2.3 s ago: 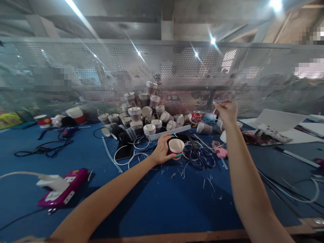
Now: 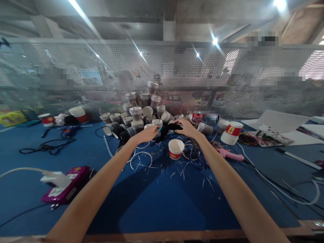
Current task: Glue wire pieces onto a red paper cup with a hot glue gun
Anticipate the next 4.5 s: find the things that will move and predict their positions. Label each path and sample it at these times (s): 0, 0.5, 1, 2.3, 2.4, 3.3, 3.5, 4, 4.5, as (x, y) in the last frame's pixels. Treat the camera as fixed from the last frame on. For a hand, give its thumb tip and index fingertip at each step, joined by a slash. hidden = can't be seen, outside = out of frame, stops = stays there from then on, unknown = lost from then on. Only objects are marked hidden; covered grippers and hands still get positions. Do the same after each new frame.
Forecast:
black cord bundle: (170, 128) (168, 129) (166, 116) (177, 114) (183, 111) (198, 109) (201, 108) (187, 115) (182, 116)
teal thread snips: (159, 130) (156, 123) (153, 116) (163, 129) (161, 131) (152, 133) (151, 131) (167, 129) (159, 111)
left hand: (159, 131)/(161, 127) (165, 133)/(166, 129) (156, 115)/(154, 113) (163, 130)/(161, 123) (161, 131)/(161, 126) (152, 138)/(156, 136) (149, 132)/(148, 134) (167, 129)/(165, 119) (162, 124)/(161, 114)
right hand: (176, 130)/(173, 124) (174, 132)/(171, 127) (186, 129)/(182, 124) (182, 111)/(183, 107) (185, 110)/(186, 107) (193, 109)/(199, 107) (192, 109)/(200, 106) (186, 109)/(191, 107) (177, 111)/(178, 108)

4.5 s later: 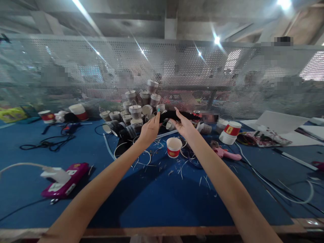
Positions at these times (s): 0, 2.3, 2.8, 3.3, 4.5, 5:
black cord bundle: (180, 115) (207, 107) (200, 104) (188, 106) (207, 105) (202, 106)
teal thread snips: (158, 110) hidden hidden hidden (139, 101) (157, 118)
left hand: (160, 123)/(160, 113) (84, 113)/(85, 116) unknown
right hand: (176, 110)/(177, 107) (203, 115)/(208, 107) (192, 107)/(197, 100) (187, 104)/(189, 97) (200, 111)/(206, 105) (195, 110)/(200, 105)

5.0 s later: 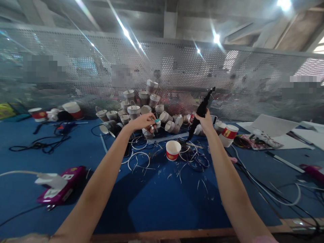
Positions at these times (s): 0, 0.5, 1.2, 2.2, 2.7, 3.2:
black cord bundle: (202, 109) (189, 107) (184, 116) (198, 107) (205, 108) (202, 108)
teal thread snips: (156, 122) (172, 131) (152, 106) (164, 123) (169, 130) (163, 117)
left hand: (157, 122)/(155, 121) (175, 136)/(175, 130) (152, 107)/(150, 110) (161, 131)/(162, 128) (172, 134)/(170, 135) (166, 119)/(163, 122)
right hand: (194, 114)/(200, 108) (183, 113)/(188, 100) (181, 124)/(184, 116) (190, 108)/(200, 99) (199, 107)/(210, 102) (195, 110)/(205, 103)

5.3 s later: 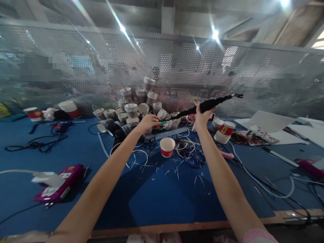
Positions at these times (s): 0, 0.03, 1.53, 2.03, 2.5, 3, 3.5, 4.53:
black cord bundle: (206, 106) (206, 106) (204, 104) (187, 104) (188, 107) (193, 107) (191, 112) (200, 109)
teal thread snips: (164, 124) (160, 123) hidden hidden (166, 116) (151, 109) (145, 106) (165, 127)
left hand: (163, 124)/(161, 121) (162, 123)/(159, 120) (136, 110)/(137, 107) unknown
right hand: (198, 105)/(209, 99) (198, 105)/(209, 99) (195, 105)/(204, 97) (179, 110)/(184, 98) (181, 112)/(186, 101) (185, 112)/(191, 103) (196, 106)/(194, 107) (191, 107)/(201, 104)

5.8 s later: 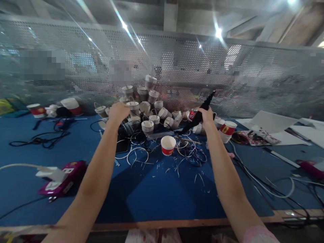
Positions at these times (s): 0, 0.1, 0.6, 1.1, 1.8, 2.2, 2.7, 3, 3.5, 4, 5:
black cord bundle: (199, 111) (199, 111) (185, 107) (181, 105) (180, 112) (177, 113) (182, 108) (181, 106) (187, 100) (188, 99) (201, 99)
teal thread snips: (141, 112) (139, 111) (174, 117) (174, 118) (164, 111) (162, 110) (166, 111) (166, 112) (160, 106) (156, 101) (152, 102)
left hand: (129, 109)/(128, 112) (135, 113)/(133, 117) (171, 116)/(168, 110) (174, 118)/(167, 104) (164, 113)/(165, 108) (163, 111)/(162, 107) (167, 114)/(167, 108) (166, 113)/(167, 111) (158, 103)/(162, 101) (155, 101)/(159, 98) (155, 103)/(153, 109)

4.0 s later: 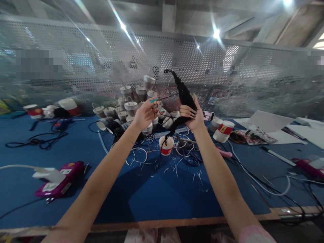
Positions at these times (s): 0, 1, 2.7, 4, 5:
black cord bundle: (186, 100) (198, 100) (182, 101) (185, 104) (184, 108)
teal thread snips: (153, 102) (150, 103) (165, 125) (160, 125) (133, 93)
left hand: (153, 101)/(157, 98) (153, 103)/(151, 110) (166, 126)/(161, 118) (160, 127)/(161, 127) (135, 94)/(135, 97)
right hand: (194, 98)/(193, 106) (204, 98)/(202, 104) (185, 98)/(183, 102) (187, 99)/(187, 102) (190, 102)/(189, 103)

